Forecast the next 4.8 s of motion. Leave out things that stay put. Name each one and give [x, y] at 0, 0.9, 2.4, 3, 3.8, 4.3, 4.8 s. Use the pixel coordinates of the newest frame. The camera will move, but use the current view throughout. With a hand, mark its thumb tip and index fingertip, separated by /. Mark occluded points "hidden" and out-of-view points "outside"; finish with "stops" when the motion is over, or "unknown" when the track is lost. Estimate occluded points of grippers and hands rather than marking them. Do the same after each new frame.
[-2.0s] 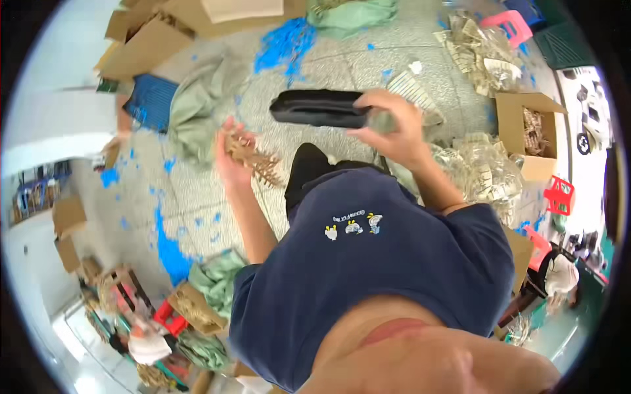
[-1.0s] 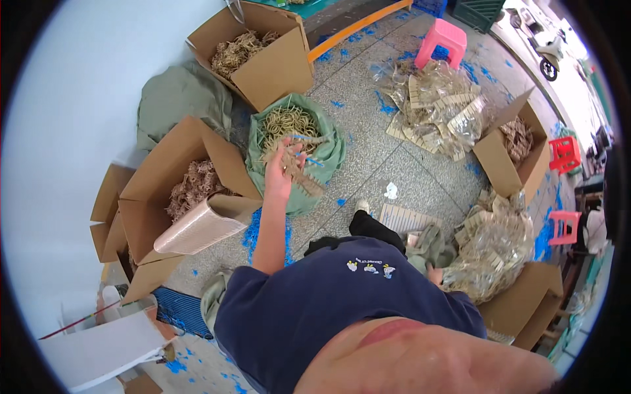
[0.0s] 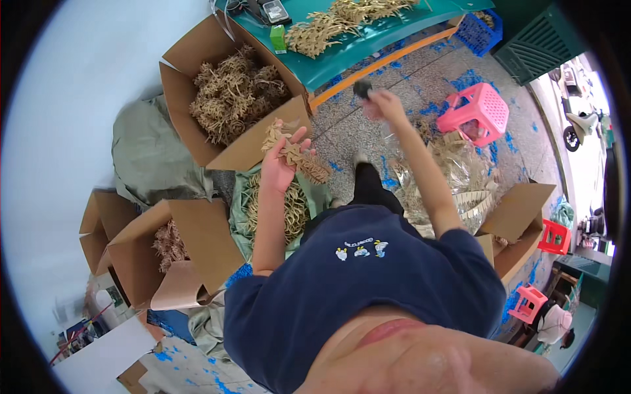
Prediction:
black plastic case: [363, 90] outside outside hidden hidden hidden hidden
gold leaf garland strands: [296, 156] [278, 14] [372, 60] [419, 52] [433, 49] [417, 48] [419, 40]
left hand: [280, 139]/[282, 123] [261, 10]/[257, 9] [303, 45]/[295, 42] [336, 96]/[316, 92] [435, 67]/[428, 60] [392, 22]/[404, 27] [407, 16]/[400, 5]
right hand: [369, 92]/[368, 96] [290, 8]/[284, 14] [451, 82]/[456, 84] [454, 52]/[456, 51] [439, 47]/[430, 48] [428, 64]/[421, 65] [428, 68]/[420, 71]

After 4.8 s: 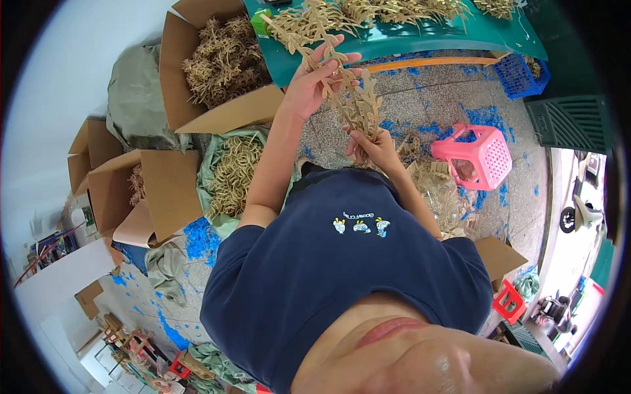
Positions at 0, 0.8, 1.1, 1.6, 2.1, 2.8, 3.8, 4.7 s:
gold leaf garland strands: [350, 94] [350, 101] [349, 103] [348, 123] [336, 136] [336, 136] [331, 143] [334, 112]
left hand: [332, 60]/[337, 36] [315, 49]/[316, 28] [314, 51]/[321, 36] [275, 59]/[298, 55] [265, 76]/[285, 69] [269, 76]/[283, 71] [282, 81]/[295, 77] [298, 64]/[308, 57]
right hand: [354, 132]/[345, 131] [391, 100]/[371, 105] [391, 102]/[375, 111] [396, 111]/[408, 131] [387, 117]/[403, 136] [385, 113]/[402, 131] [377, 116]/[395, 134] [393, 100]/[393, 120]

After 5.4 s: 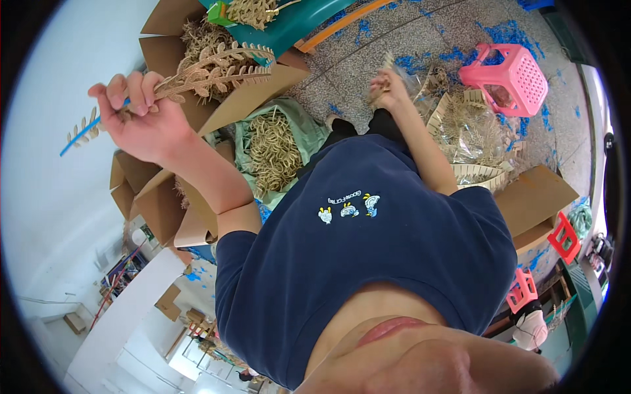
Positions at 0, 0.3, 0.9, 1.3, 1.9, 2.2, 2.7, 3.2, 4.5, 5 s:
gold leaf garland strands: [192, 79] [213, 76] [301, 28] [308, 61] [288, 75] [304, 59] [369, 36] [425, 14] hidden hidden
gold leaf garland strands: [385, 79] [319, 97] hidden hidden [394, 49] [384, 32] [420, 18] outside hidden hidden
left hand: [99, 101]/[94, 97] [95, 144]/[87, 145] [259, 128]/[269, 127] [287, 63]/[284, 38] [288, 73]/[283, 45] [304, 63]/[307, 47] [370, 25]/[373, 28] [427, 3]/[426, 4] unknown
right hand: [383, 69]/[383, 76] [336, 49]/[324, 58] [293, 67]/[297, 51] [315, 104]/[317, 89] [353, 80]/[350, 78] [356, 58]/[352, 56] [415, 25]/[409, 29] outside unknown

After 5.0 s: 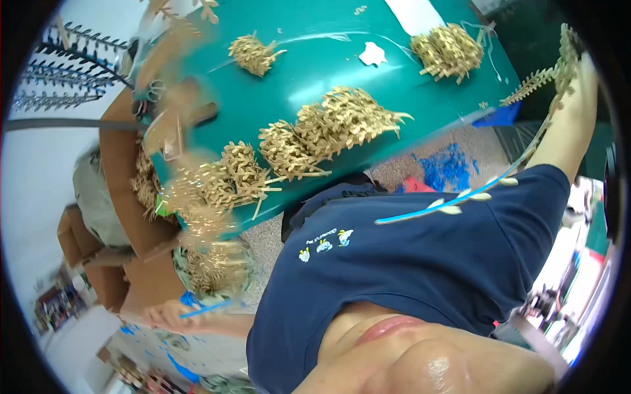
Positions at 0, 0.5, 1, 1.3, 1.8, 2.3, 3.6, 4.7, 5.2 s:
gold leaf garland strands: [202, 227] [211, 298] [209, 307] [203, 306] [231, 256] [257, 291] [247, 339] [254, 359] [255, 359]
gold leaf garland strands: [547, 113] [503, 6] [383, 17] [393, 22] outside stops
left hand: [150, 333]/[162, 334] outside [162, 322]/[163, 320] [169, 272]/[169, 271] [167, 257]/[166, 255] [164, 296]/[161, 294] [257, 341]/[257, 335] [254, 362]/[255, 358] [251, 360]/[250, 358]
right hand: outside outside outside [430, 21]/[431, 16] [415, 47]/[412, 47] outside [249, 343]/[246, 338] [256, 357]/[252, 358] [254, 358]/[252, 357]

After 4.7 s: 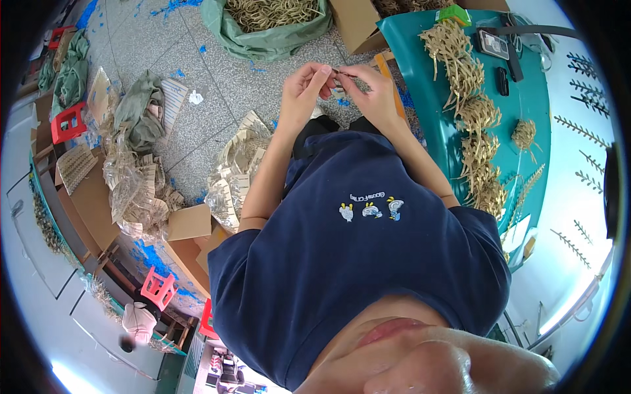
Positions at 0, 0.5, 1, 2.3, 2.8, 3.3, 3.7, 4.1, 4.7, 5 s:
gold leaf garland strands: [335, 75] [314, 72] outside outside outside outside outside outside outside outside
left hand: [328, 71]/[333, 74] [311, 60]/[313, 59] outside outside [266, 3]/[263, 4] outside outside outside outside outside
right hand: [342, 79]/[341, 69] [319, 71]/[318, 64] outside/[274, 0] outside outside outside outside outside outside outside

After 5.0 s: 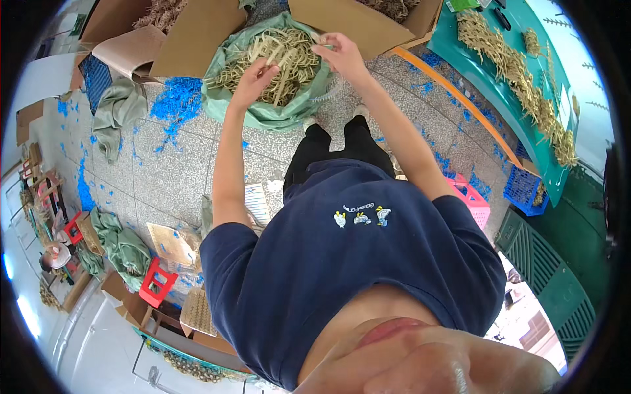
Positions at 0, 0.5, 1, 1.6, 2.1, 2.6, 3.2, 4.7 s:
gold leaf garland strands: [330, 79] [298, 88] [283, 117] [283, 143] [263, 172] [244, 184] [254, 114] hidden
gold spiral strip: [271, 51] [258, 88] [256, 120] [260, 149] [254, 175] [253, 189] [217, 167] [301, 160]
left hand: [277, 69]/[277, 66] [241, 100]/[246, 95] [228, 98]/[241, 109] [226, 124]/[242, 127] [239, 133]/[250, 127] [243, 143]/[252, 135] [208, 158]/[216, 157] [319, 159]/[314, 160]
right hand: [317, 47]/[322, 43] [278, 79]/[277, 75] [265, 121]/[256, 90] [271, 153]/[277, 120] [256, 187]/[246, 171] [242, 200]/[238, 196] [249, 116]/[241, 110] [329, 162]/[324, 156]

